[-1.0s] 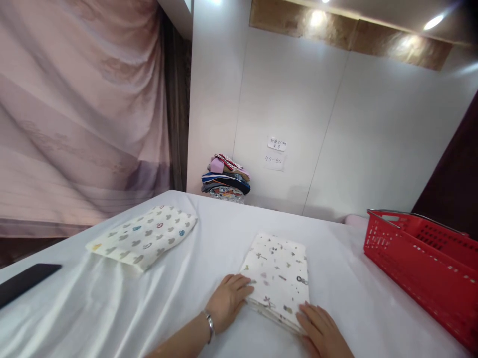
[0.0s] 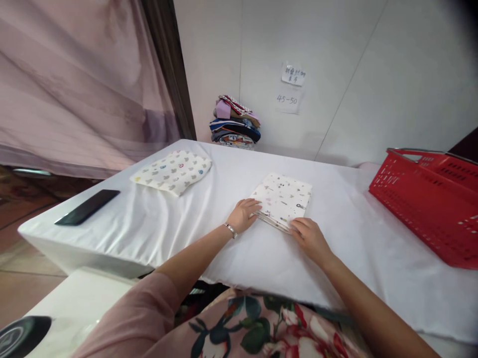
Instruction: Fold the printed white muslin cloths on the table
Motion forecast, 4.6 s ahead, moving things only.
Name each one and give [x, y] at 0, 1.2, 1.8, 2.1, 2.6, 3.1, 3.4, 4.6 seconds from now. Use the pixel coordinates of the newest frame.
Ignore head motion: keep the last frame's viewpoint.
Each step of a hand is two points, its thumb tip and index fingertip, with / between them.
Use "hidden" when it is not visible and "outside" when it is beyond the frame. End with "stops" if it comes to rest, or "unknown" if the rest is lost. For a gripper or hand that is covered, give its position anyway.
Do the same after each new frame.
left hand: [257, 215]/[263, 208] [287, 226]/[291, 223] [287, 227]/[293, 225] [289, 229]/[296, 226] [290, 235]/[300, 225] [291, 237]/[300, 226] [290, 231]/[299, 225] [263, 216]/[269, 208]
right hand: [293, 229]/[288, 225] [301, 230]/[295, 223] [304, 199]/[305, 204] [305, 193]/[307, 201] [304, 189]/[308, 195] [303, 193]/[309, 195] [300, 216]/[309, 206] [312, 216]/[313, 215]

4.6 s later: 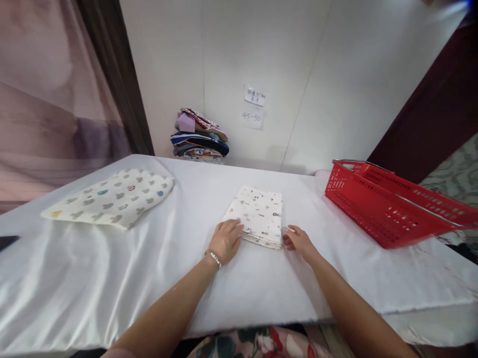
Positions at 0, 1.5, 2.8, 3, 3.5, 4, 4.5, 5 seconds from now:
left hand: [238, 237]/[244, 227] [246, 246]/[256, 236] [244, 246]/[257, 235] [245, 246]/[257, 234] [245, 246]/[257, 235] [248, 247]/[257, 237] [221, 229]/[224, 225] [218, 230]/[223, 225]
right hand: [286, 229]/[286, 227] [277, 209]/[278, 217] [279, 197]/[282, 202] [278, 194]/[282, 201] [279, 201]/[281, 203] [264, 246]/[262, 231] [268, 249]/[264, 234] [269, 249]/[263, 237]

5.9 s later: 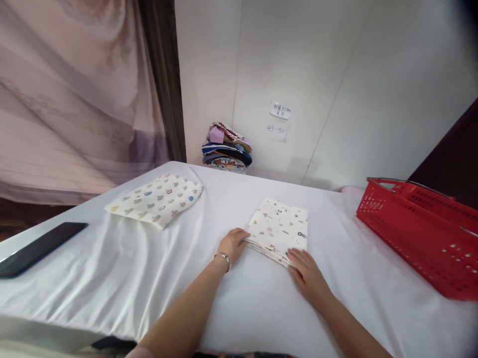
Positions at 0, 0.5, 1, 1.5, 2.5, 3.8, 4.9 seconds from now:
white muslin cloth with small prints: [279, 230] [278, 228] [278, 226] [275, 232] [280, 238] [301, 241] [301, 242]
left hand: [245, 242]/[250, 236] [267, 262]/[272, 244] [282, 272]/[285, 250] [282, 272]/[285, 250] [272, 259]/[282, 251] [262, 266]/[276, 257] [269, 268]/[271, 268]
right hand: [293, 269]/[285, 254] [296, 270]/[286, 255] [296, 273]/[286, 255] [274, 215]/[271, 208] [282, 205]/[289, 208] [292, 259]/[286, 252] [283, 267]/[277, 264]

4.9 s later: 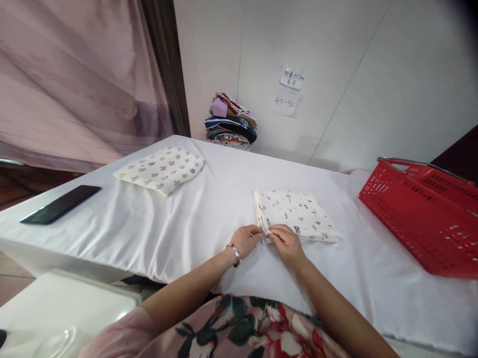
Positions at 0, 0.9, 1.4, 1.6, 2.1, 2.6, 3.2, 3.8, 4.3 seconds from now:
left hand: [260, 235]/[263, 235] [264, 227]/[265, 234] [262, 229]/[263, 228] [263, 223]/[263, 224] [265, 220]/[263, 223] [262, 218]/[262, 222] [262, 210]/[258, 216] [263, 218]/[261, 220] [266, 220]/[268, 221]
right hand: [272, 234]/[267, 232] [274, 231]/[270, 229] [272, 225]/[271, 230] [272, 226]/[271, 230] [272, 226]/[271, 231] [272, 225]/[271, 229] [270, 227]/[263, 224] [268, 236]/[263, 236] [270, 237]/[266, 244]

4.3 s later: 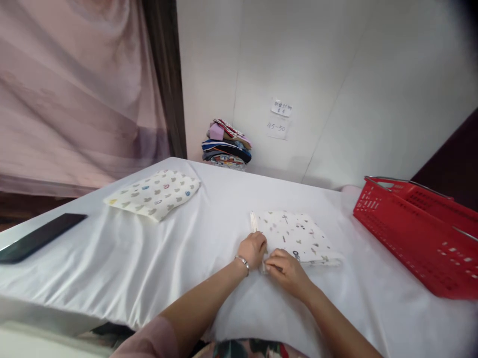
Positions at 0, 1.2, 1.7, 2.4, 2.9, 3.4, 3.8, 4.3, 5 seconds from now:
white muslin cloth with small prints: [293, 237] [285, 242] [287, 240] [288, 239] [260, 216] stops
left hand: [264, 244]/[266, 246] [265, 248]/[268, 250] [260, 242]/[262, 242] [256, 214]/[251, 208] [229, 203]/[222, 199] [236, 231]/[235, 234] [241, 239]/[240, 240] [241, 241]/[242, 244] [238, 239]/[240, 238]
right hand: [270, 265]/[266, 273] [285, 223]/[288, 214] [305, 223]/[306, 218] [313, 230]/[318, 223] [284, 210]/[287, 205] [252, 236]/[246, 232] [254, 232]/[247, 230] [253, 241]/[246, 235] [255, 236]/[251, 232]

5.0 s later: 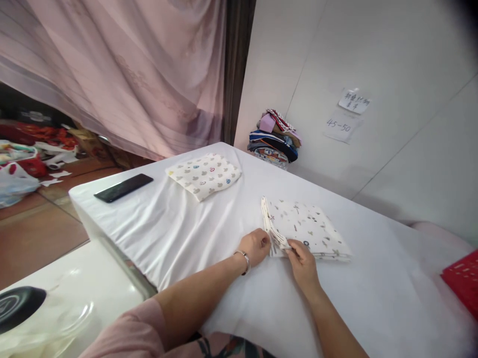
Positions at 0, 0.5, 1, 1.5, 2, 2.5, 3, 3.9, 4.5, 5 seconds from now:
white muslin cloth with small prints: [302, 229] [303, 230] [302, 230] [304, 229] [301, 233] [302, 232] [299, 229] [292, 228] [288, 231] [294, 230]
left hand: [268, 246]/[271, 245] [268, 247]/[272, 245] [259, 209]/[258, 201] [262, 202]/[268, 199] [265, 206]/[271, 200] [281, 224]/[281, 213] [289, 240]/[290, 227] [295, 267]/[298, 245] [297, 270]/[300, 246] [299, 269]/[301, 244]
right hand: [289, 250]/[284, 244] [281, 257]/[275, 243] [284, 257]/[275, 243] [290, 259]/[278, 245] [286, 262]/[273, 253] [282, 269]/[274, 250] [311, 253]/[298, 241] [322, 236]/[325, 229] [307, 214]/[312, 208] [272, 210]/[274, 201]

